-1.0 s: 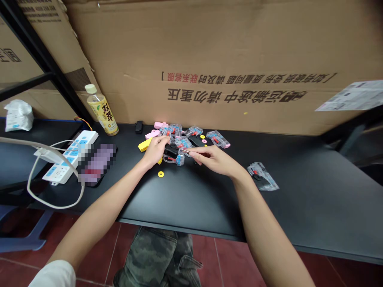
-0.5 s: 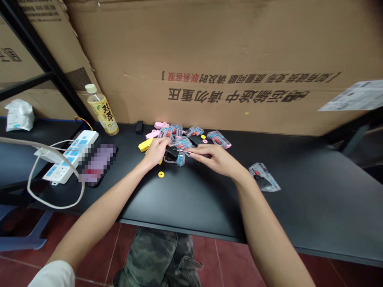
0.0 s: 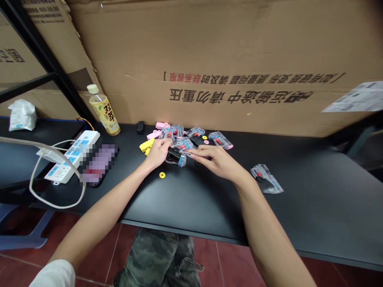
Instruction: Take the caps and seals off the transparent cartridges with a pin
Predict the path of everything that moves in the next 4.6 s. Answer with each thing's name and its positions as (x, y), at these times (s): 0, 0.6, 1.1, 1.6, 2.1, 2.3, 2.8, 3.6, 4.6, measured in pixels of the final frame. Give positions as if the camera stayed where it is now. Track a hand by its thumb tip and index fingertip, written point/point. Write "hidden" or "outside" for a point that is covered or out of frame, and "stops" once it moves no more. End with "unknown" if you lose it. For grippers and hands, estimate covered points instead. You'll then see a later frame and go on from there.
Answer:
thin metal pin: (186, 153) (184, 156) hidden hidden hidden hidden (194, 139) (185, 151) hidden
transparent cartridge with red and blue insides: (183, 144) (183, 144) (183, 144) (183, 144) (183, 144) (191, 148) (191, 149) (187, 147) (187, 147)
black plastic cartridge cap: (173, 155) (171, 157) (174, 158) (181, 160) (176, 143) (177, 151) (182, 146) (173, 146) (171, 145)
left hand: (170, 140)/(169, 149) (175, 145)/(170, 151) (176, 147)/(173, 154) (174, 144)/(172, 155) (172, 135)/(171, 141) (173, 137)/(175, 148) (180, 137)/(182, 141) (168, 138)/(163, 148) (167, 136)/(167, 146)
right hand: (191, 156)/(183, 154) (191, 160)/(179, 150) (193, 166)/(174, 152) (197, 166)/(175, 148) (204, 146)/(200, 135) (188, 157)/(185, 138) (195, 141)/(188, 137) (190, 154)/(180, 146) (188, 160)/(176, 140)

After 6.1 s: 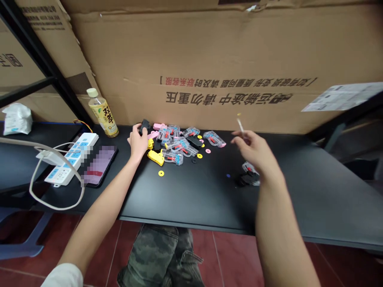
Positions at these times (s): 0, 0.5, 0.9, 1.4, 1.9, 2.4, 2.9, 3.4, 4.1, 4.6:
thin metal pin: (241, 125) (245, 136) (248, 143) (231, 144) (201, 125) (203, 130) (236, 140) (186, 149) (183, 153) hidden
transparent cartridge with red and blue insides: (250, 171) (238, 165) (232, 161) (226, 151) (193, 132) (195, 132) (227, 143) (222, 145) stops
black plastic cartridge cap: (161, 138) (154, 134) (155, 136) (150, 137) stops
black plastic cartridge cap: (244, 179) (229, 170) (221, 164) (213, 155) (179, 148) (175, 145) (167, 138) (171, 151) (171, 153) (169, 160)

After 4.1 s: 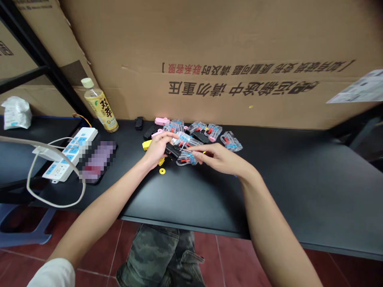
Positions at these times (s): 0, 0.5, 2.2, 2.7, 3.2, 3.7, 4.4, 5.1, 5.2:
thin metal pin: (187, 150) hidden hidden hidden hidden (202, 133) (196, 134) hidden hidden
black plastic cartridge cap: (172, 151) (170, 159) (173, 157) (176, 154) (177, 151) (174, 141) stops
left hand: (171, 140)/(177, 138) (182, 149)/(186, 147) (180, 147)/(184, 146) (174, 143)/(179, 142) (172, 139)/(174, 136) (182, 139)/(181, 135) (174, 133)/(176, 136) (168, 135)/(171, 141) (168, 135)/(172, 141)
right hand: (192, 154)/(183, 152) (193, 160)/(178, 149) (194, 161)/(177, 149) (199, 163)/(176, 147) (200, 154)/(184, 141) (195, 145)/(193, 133) (196, 139)/(189, 137) (192, 149)/(182, 138) (192, 149)/(181, 137)

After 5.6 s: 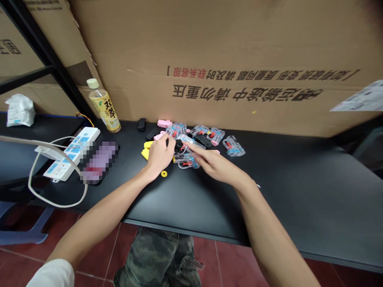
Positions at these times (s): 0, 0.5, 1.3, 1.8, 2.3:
thin metal pin: hidden hidden hidden (234, 195) (233, 152)
black plastic cartridge cap: (178, 147) (185, 161) (170, 132) (170, 131) (168, 138)
small black ring seal: hidden hidden (240, 229) (234, 221) hidden
left hand: (171, 138)/(173, 146) (179, 146)/(178, 156) (166, 130)/(169, 126) (167, 128)/(168, 126) (177, 134)/(180, 135)

